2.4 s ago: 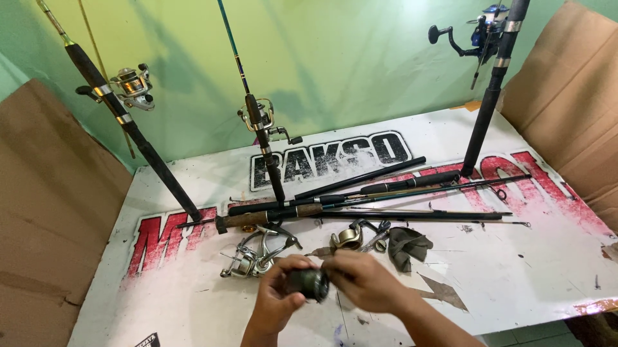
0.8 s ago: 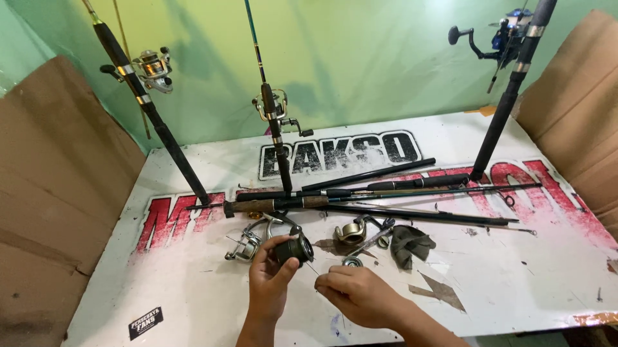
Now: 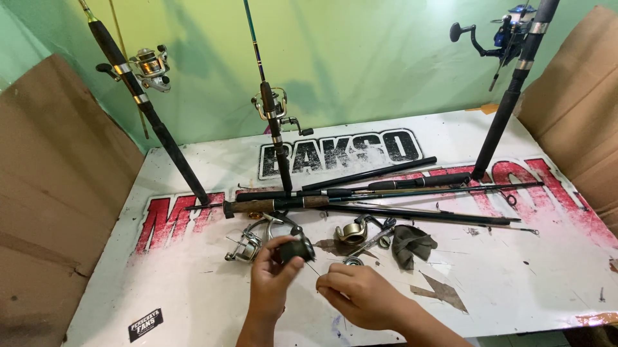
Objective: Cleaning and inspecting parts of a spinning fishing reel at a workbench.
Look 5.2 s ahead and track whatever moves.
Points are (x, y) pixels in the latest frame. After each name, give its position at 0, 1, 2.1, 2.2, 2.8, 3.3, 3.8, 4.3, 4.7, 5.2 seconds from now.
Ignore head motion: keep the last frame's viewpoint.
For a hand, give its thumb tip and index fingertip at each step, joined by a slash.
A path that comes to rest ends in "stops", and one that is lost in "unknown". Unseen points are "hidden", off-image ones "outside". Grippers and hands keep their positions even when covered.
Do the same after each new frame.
dark reel spool with fishing line: (295, 252) (315, 268) (311, 282) (302, 269) (315, 281) (309, 258) (292, 248) (323, 281) (291, 252) (318, 266)
left hand: (302, 263)/(292, 240) (322, 281)/(315, 256) (306, 293)/(309, 264) (293, 279)/(296, 251) (313, 297)/(314, 265) (316, 272)/(306, 246) (290, 258)/(285, 234) (324, 296)/(322, 267) (293, 265)/(281, 239) (322, 280)/(319, 251)
right hand: (323, 292)/(321, 293) (333, 267)/(330, 265) (332, 264)/(330, 262) (328, 273)/(326, 274) (334, 263)/(331, 262) (330, 274)/(326, 272) (319, 289)/(318, 289) (337, 259)/(336, 259) (318, 289)/(318, 289) (339, 269)/(337, 269)

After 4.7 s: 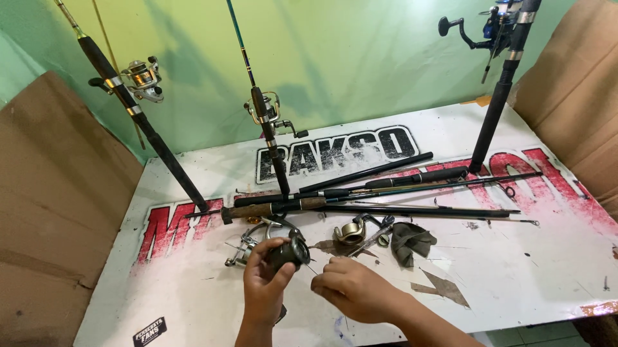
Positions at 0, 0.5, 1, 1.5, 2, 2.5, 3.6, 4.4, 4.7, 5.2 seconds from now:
dark reel spool with fishing line: (290, 255) (316, 268) (296, 266) (322, 281) (288, 248) (304, 272) (304, 262) (306, 262) (317, 283) (319, 272)
left hand: (292, 268)/(279, 243) (321, 282)/(317, 253) (286, 281)/(286, 250) (325, 300)/(324, 267) (298, 260)/(283, 236) (304, 288)/(295, 259) (310, 279)/(298, 251) (313, 277)/(301, 252) (315, 300)/(313, 266) (323, 286)/(316, 257)
right hand: (317, 290)/(317, 291) (336, 270)/(334, 270) (325, 274)/(322, 271) (333, 262)/(331, 261) (321, 286)/(320, 286) (329, 284)/(325, 282) (324, 291)/(321, 289) (325, 290)/(321, 286) (331, 262)/(330, 261) (333, 271)/(329, 267)

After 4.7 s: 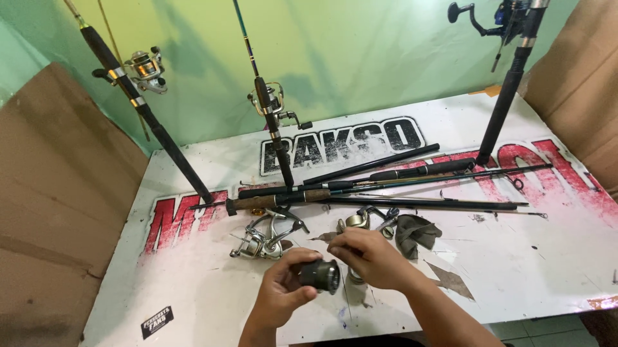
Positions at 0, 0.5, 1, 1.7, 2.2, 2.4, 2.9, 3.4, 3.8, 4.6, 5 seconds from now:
dark reel spool with fishing line: (320, 276) (321, 264) (296, 247) (299, 255) (310, 285) (294, 249) (315, 288) (319, 271) (299, 255) (311, 264) (298, 256)
left hand: (317, 292)/(315, 258) (325, 279)/(319, 250) (298, 263)/(284, 237) (296, 273)/(289, 243) (298, 299)/(307, 267) (293, 261)/(284, 239) (308, 299)/(313, 272) (321, 288)/(317, 257) (301, 269)/(290, 244) (315, 280)/(306, 253) (294, 271)/(288, 243)
right hand: (334, 254)/(332, 253) (335, 264)/(331, 260) (322, 283)/(321, 284) (325, 281)/(320, 280) (332, 263)/(327, 262) (317, 294)/(313, 294) (331, 259)/(328, 257) (333, 269)/(329, 268) (319, 294)/(315, 294) (328, 281)/(325, 284) (319, 285)/(316, 283)

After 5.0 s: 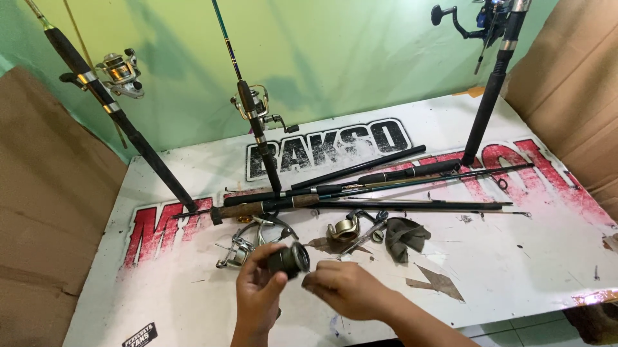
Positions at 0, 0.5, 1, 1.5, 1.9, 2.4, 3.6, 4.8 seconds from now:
dark reel spool with fishing line: (289, 260) (305, 289) (311, 277) (287, 256) (303, 286) (297, 261) (285, 258) (304, 287)
left hand: (285, 276)/(278, 248) (300, 304)/(301, 273) (314, 290)/(308, 264) (291, 270)/(281, 246) (296, 298)/(296, 269) (302, 276)/(292, 251) (291, 273)/(281, 247) (305, 301)/(308, 274)
right hand: (311, 289)/(307, 288) (323, 273)/(317, 267) (323, 270)/(319, 268) (314, 294)/(310, 292) (320, 273)/(315, 268) (320, 287)/(316, 288) (320, 294)/(315, 291) (325, 272)/(322, 268)

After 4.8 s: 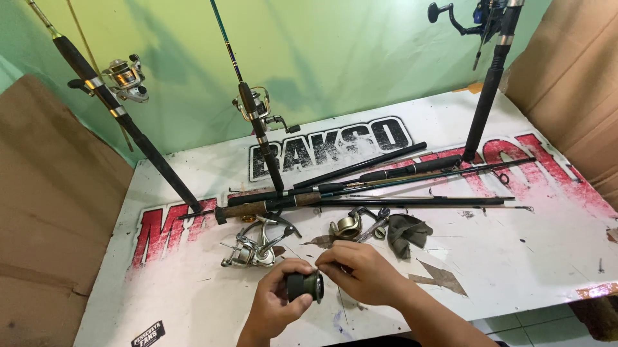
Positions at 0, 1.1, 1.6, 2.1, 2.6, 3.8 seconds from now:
dark reel spool with fishing line: (305, 286) (284, 275) (310, 287) (293, 264) (288, 263) (311, 283)
left hand: (306, 300)/(308, 274) (279, 286)/(280, 260) (312, 301)/(312, 275) (300, 277)/(294, 253) (290, 276)/(284, 251) (316, 297)/(316, 271)
right hand: (325, 271)/(322, 267) (315, 287)/(311, 285) (324, 269)/(319, 266) (319, 283)/(316, 279) (318, 291)/(315, 291) (328, 269)/(324, 267)

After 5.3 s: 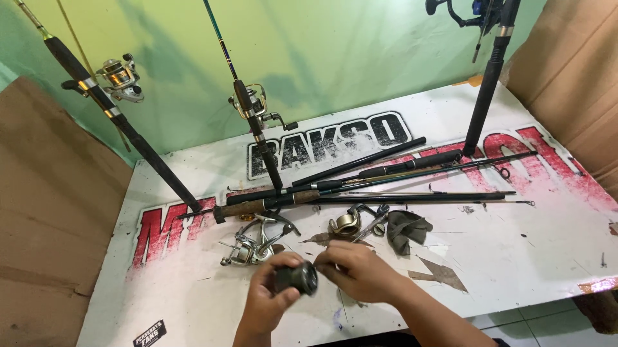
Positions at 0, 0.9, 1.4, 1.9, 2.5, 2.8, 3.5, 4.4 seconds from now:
dark reel spool with fishing line: (296, 279) (288, 260) (289, 266) (305, 285) (271, 260) (266, 261) (303, 281) (280, 260)
left hand: (301, 293)/(296, 266) (299, 271)/(289, 248) (291, 278)/(286, 253) (305, 298)/(307, 272) (256, 261)/(261, 242) (252, 260)/(257, 244) (307, 295)/(304, 268) (279, 269)/(274, 245)
right hand: (322, 271)/(321, 268) (320, 288)/(315, 288) (318, 287)/(316, 286) (322, 264)/(319, 261) (316, 289)/(313, 289) (324, 265)/(321, 265) (325, 266)/(323, 264) (316, 279)/(314, 277)

